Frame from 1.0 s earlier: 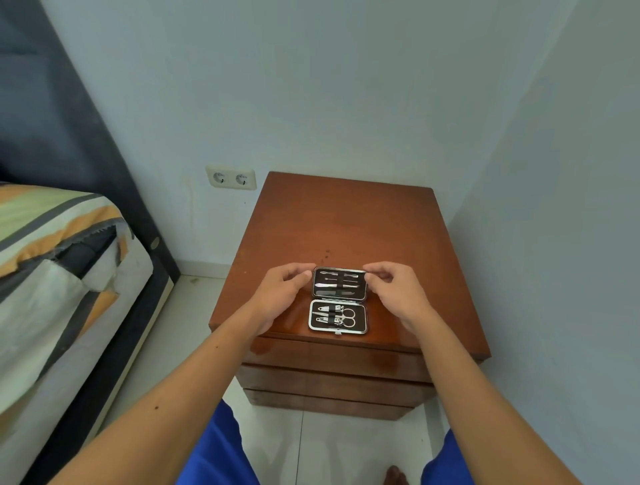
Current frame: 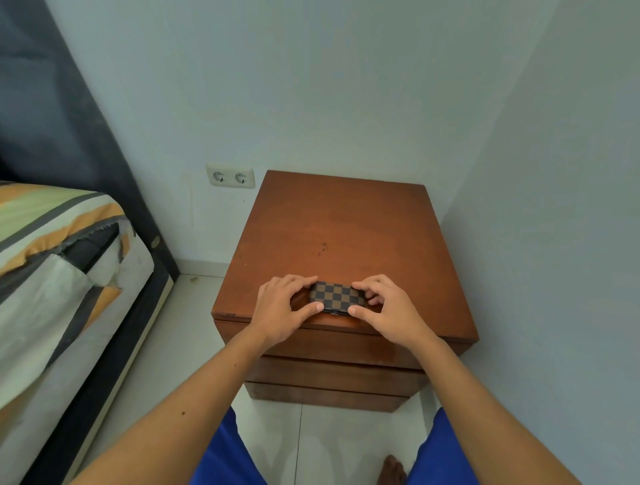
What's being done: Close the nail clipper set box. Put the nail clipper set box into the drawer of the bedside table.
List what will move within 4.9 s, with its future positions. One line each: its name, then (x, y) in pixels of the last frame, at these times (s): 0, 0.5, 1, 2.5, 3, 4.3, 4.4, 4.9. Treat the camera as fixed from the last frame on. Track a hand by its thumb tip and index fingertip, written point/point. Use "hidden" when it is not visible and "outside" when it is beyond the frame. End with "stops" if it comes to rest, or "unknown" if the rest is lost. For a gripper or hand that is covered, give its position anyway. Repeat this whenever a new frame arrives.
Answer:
checkered nail clipper set box: (337, 298) (337, 299) (336, 300) (336, 300) (336, 300) (327, 377) stops
brown wooden drawer: (336, 346) (336, 346) (336, 346) (331, 416) (330, 416) (330, 416) (330, 416) (324, 416)
left hand: (321, 300)/(315, 275) (320, 303)/(315, 277) (268, 315)/(226, 292) (233, 398)/(195, 371) (293, 301)/(276, 275) (308, 282)/(296, 256) stops
right hand: (351, 308)/(353, 285) (350, 310)/(353, 284) (422, 325)/(474, 319) (433, 417)/(489, 393) (353, 335)/(373, 293) (337, 404)/(333, 358) (336, 404)/(333, 359) (333, 431)/(349, 325)

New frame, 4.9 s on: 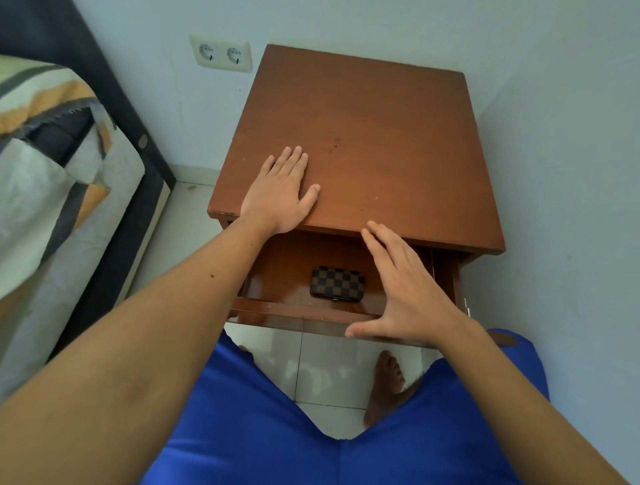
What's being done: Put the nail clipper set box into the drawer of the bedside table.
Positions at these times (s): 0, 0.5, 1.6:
brown wooden drawer: (335, 317) (340, 279) (343, 252)
right hand: (343, 331)/(365, 227) (349, 276)/(366, 222) (371, 187)/(396, 163)

